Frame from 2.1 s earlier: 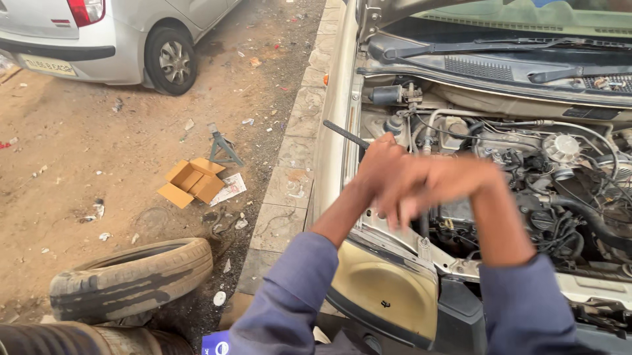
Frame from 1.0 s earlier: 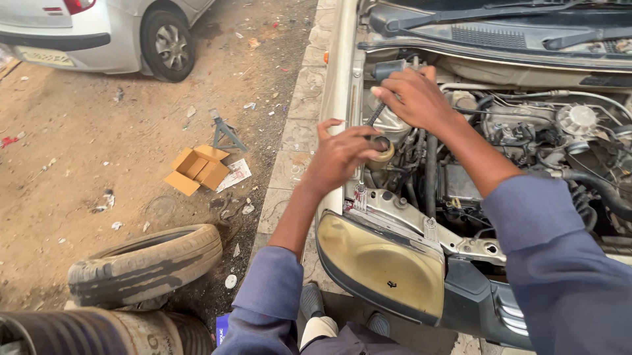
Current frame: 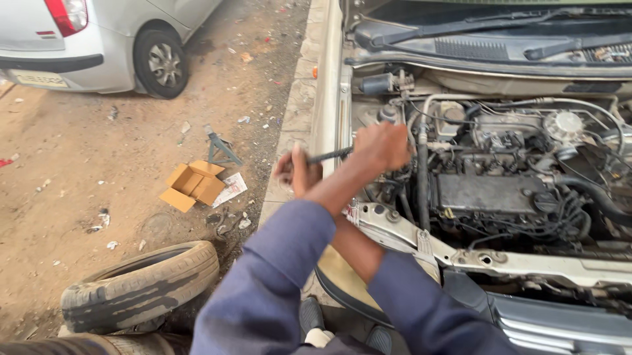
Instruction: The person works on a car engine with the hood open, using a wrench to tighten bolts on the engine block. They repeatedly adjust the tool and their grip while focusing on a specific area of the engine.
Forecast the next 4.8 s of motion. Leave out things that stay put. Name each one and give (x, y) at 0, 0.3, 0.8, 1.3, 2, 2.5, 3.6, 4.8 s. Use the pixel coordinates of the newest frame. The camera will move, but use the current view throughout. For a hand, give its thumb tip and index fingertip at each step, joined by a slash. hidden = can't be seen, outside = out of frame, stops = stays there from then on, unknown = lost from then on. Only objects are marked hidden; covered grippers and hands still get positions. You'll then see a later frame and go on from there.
black T-handle socket wrench: (345, 153) (343, 140) (354, 139) (358, 135) (365, 130) (371, 147) (337, 139) (359, 122)
left hand: (416, 152)/(396, 145) (412, 151)/(393, 153) (427, 154)/(424, 132) (410, 158)/(398, 152) (379, 168)/(387, 153) (348, 103)/(340, 118) (395, 165)/(374, 171) (348, 156)/(363, 147)
right hand: (299, 142)/(285, 156) (283, 151)/(281, 150) (333, 163)/(334, 156) (320, 139)/(321, 140) (364, 111)/(368, 114) (389, 172)/(391, 184) (274, 166)/(271, 163) (367, 109)/(383, 128)

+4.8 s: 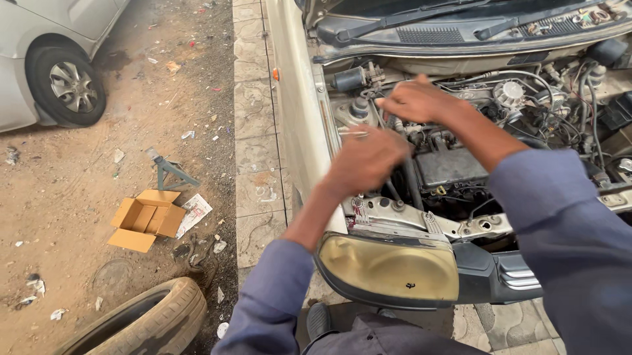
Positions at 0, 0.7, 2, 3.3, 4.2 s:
black T-handle socket wrench: (380, 118) (379, 164) hidden (370, 170) (357, 139)
left hand: (388, 155)/(407, 143) (405, 120)/(388, 136) (448, 179)/(428, 181) (386, 120)/(391, 133) (417, 167)/(414, 163)
right hand: (379, 104)/(391, 121) (356, 203)/(352, 228) (336, 154)/(337, 142) (350, 195)/(356, 217) (360, 260)/(352, 260)

